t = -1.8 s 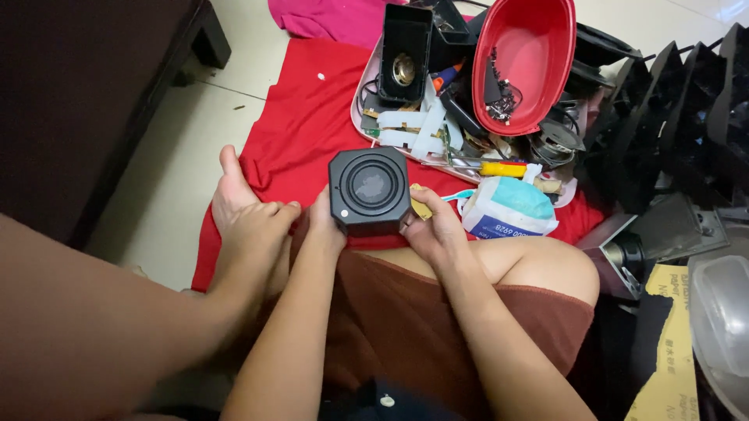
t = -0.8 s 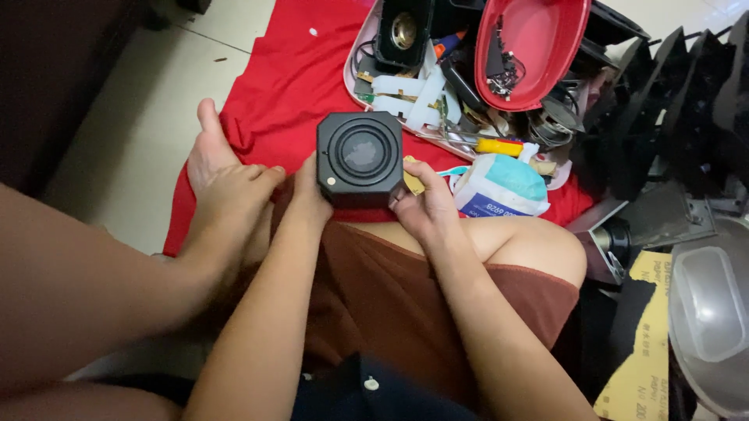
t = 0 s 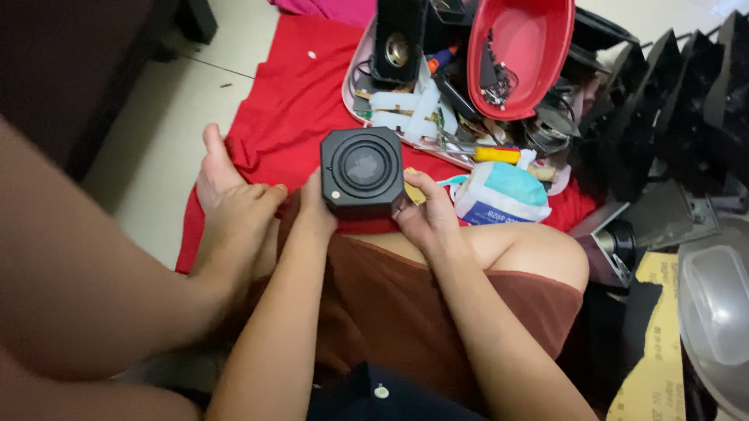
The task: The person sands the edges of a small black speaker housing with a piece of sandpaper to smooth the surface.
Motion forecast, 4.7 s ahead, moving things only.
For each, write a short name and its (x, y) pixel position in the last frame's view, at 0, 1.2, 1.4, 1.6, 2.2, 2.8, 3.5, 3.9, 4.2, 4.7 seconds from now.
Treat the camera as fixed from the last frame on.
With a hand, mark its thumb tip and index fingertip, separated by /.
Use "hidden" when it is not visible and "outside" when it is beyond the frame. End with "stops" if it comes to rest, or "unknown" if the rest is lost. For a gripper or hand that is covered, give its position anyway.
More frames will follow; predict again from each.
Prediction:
small black speaker housing: (362, 171) (367, 174) (368, 172) (366, 173) (375, 173) (376, 175) (381, 174) stops
small folded piece of yellow sandpaper: (413, 189) (413, 189) (412, 177) (415, 174) (418, 185) (425, 195) (427, 195) stops
left hand: (332, 164)/(332, 170) (338, 162)/(339, 167) (335, 163)/(337, 169) (331, 160)/(338, 168) (338, 158)/(342, 172) (343, 163)/(344, 174) (346, 161)/(352, 170) stops
right hand: (400, 171)/(412, 174) (401, 171)/(411, 174) (405, 167)/(413, 170) (403, 166)/(410, 167) (412, 163)/(406, 170) (414, 173)/(408, 172) (415, 178)/(410, 176) (417, 179)/(410, 176) (421, 181)/(414, 178) (417, 175)/(413, 173)

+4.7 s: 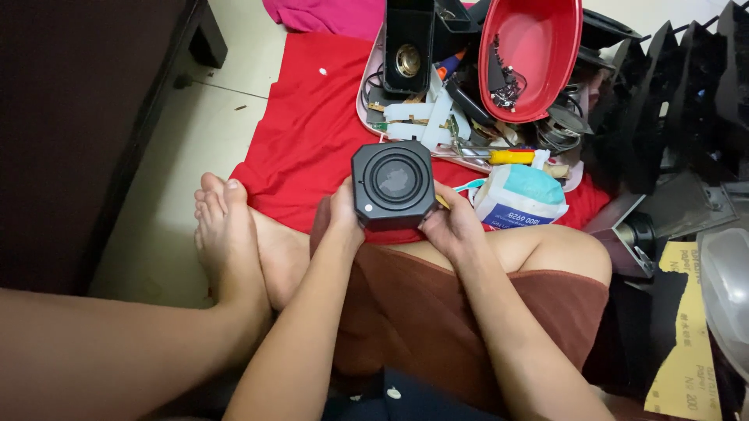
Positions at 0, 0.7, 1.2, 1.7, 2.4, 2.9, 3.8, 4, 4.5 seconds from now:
small folded piece of yellow sandpaper: (442, 201) (444, 202) (444, 202) (445, 202) (447, 202) (445, 203) (448, 203) (448, 202) (455, 191)
left hand: (353, 175)/(361, 184) (355, 175)/(362, 183) (355, 174)/(362, 180) (357, 175)/(362, 183) (355, 175)/(364, 184) (359, 175)/(365, 183) (355, 174)/(363, 182) (357, 173)/(364, 180) (367, 161)/(351, 187)
right hand: (427, 182)/(423, 180) (432, 188)/(428, 185) (434, 191)/(432, 190) (432, 187)/(428, 183) (434, 185)/(427, 182) (430, 188)/(426, 185) (438, 194)/(437, 191) (435, 186)/(431, 187) (463, 176)/(461, 190)

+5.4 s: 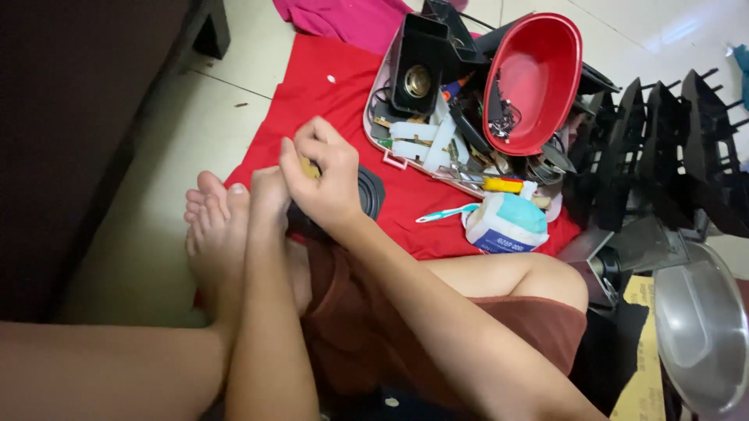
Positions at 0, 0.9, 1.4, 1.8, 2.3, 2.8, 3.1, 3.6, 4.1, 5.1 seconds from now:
small folded piece of yellow sandpaper: (309, 167) (293, 170) (297, 167) (307, 162) (403, 211) (404, 215) (404, 217) (406, 221) stops
left hand: (288, 157)/(294, 171) (275, 200)/(280, 211) (294, 157)/(300, 171) (296, 154)/(302, 169) (299, 167)/(302, 178) (303, 169)/(303, 179) stops
right hand: (282, 142)/(300, 178) (280, 156)/(297, 175) (287, 158)/(301, 175) (293, 151)/(314, 167) (390, 206)/(406, 224) (393, 208)/(398, 228) (394, 209)/(398, 228) (394, 215)/(400, 233) (392, 217)/(398, 238) (395, 220)/(402, 233)

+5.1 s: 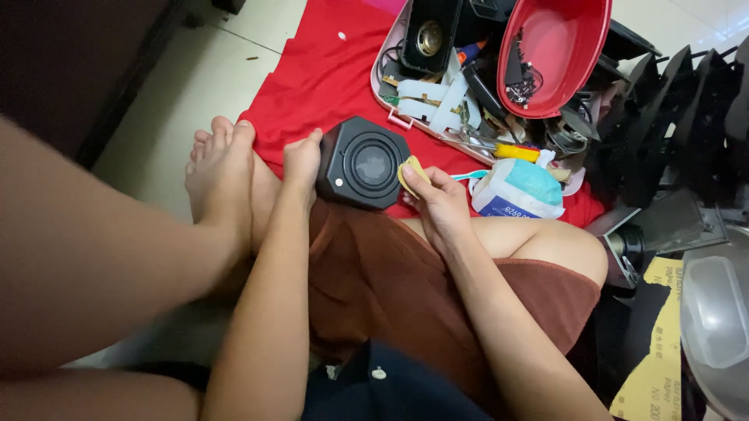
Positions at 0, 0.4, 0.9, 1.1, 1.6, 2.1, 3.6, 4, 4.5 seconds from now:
small black speaker housing: (364, 164) (362, 162) (360, 150) (361, 155) (356, 148) (351, 154) (346, 158) (344, 158) (340, 169)
small folded piece of yellow sandpaper: (412, 175) (403, 185) (408, 151) (357, 188) (355, 188) (347, 197) (341, 207) (342, 209) (339, 218)
left hand: (321, 129)/(324, 139) (325, 127)/(327, 137) (316, 122)/(317, 125) (316, 127)/(323, 131) (323, 126)/(343, 143) (316, 122)/(342, 140) (316, 120)/(336, 136) (319, 123)/(335, 137) (318, 131)/(334, 145)
right hand: (400, 169)/(408, 183) (389, 186)/(402, 190) (395, 153)/(408, 154) (341, 177)/(358, 182) (341, 178)/(359, 188) (333, 185)/(349, 196) (328, 196)/(344, 208) (328, 197)/(346, 211) (324, 202)/(343, 216)

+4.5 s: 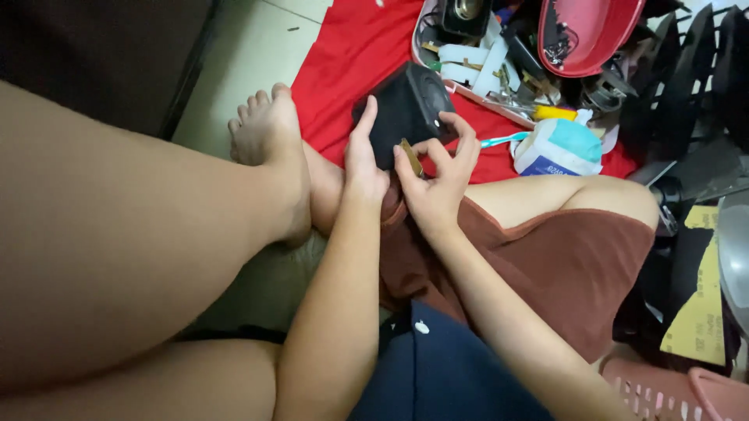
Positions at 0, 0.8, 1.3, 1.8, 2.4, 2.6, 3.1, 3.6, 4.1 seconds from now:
small black speaker housing: (404, 113) (399, 101) (388, 86) (393, 90) stops
small folded piece of yellow sandpaper: (411, 157) (407, 150) (409, 128) (455, 112) (442, 119) (413, 120) (440, 110) (414, 114) (440, 113)
left hand: (381, 79)/(388, 98) (365, 74)/(381, 89) (357, 43)/(383, 76) (368, 54)/(390, 80) (368, 58)/(391, 83) (367, 61)/(392, 86) (370, 61)/(392, 86) stops
right hand: (396, 142)/(415, 154) (400, 136)/(416, 142) (418, 121)/(418, 116) (455, 110)/(458, 103) (444, 106)/(444, 101) (422, 108)/(424, 101) (428, 110)/(439, 91) (408, 113)/(419, 95) (431, 110)/(442, 95)

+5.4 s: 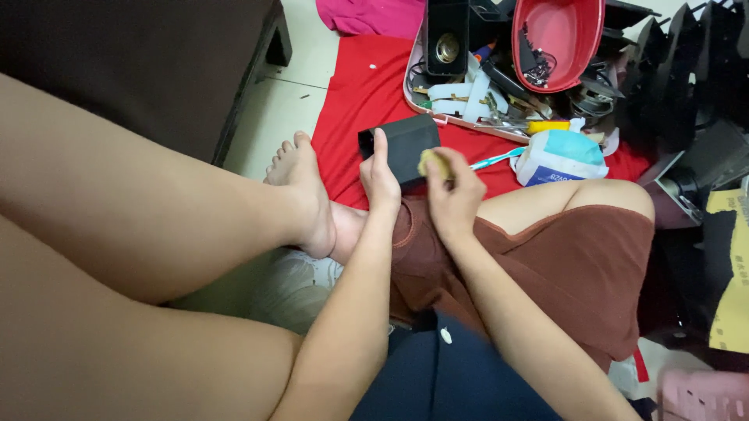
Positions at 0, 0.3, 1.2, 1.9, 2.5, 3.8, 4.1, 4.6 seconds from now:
small folded piece of yellow sandpaper: (433, 164) (427, 164) (424, 169) (414, 172) (449, 158) (408, 173) (459, 157) (441, 160)
right hand: (426, 163)/(431, 150) (423, 162)/(430, 149) (419, 165)/(424, 154) (407, 170)/(411, 158) (439, 152)/(445, 142) (412, 161)/(415, 161) (459, 144)/(457, 146) (441, 149)/(443, 152)

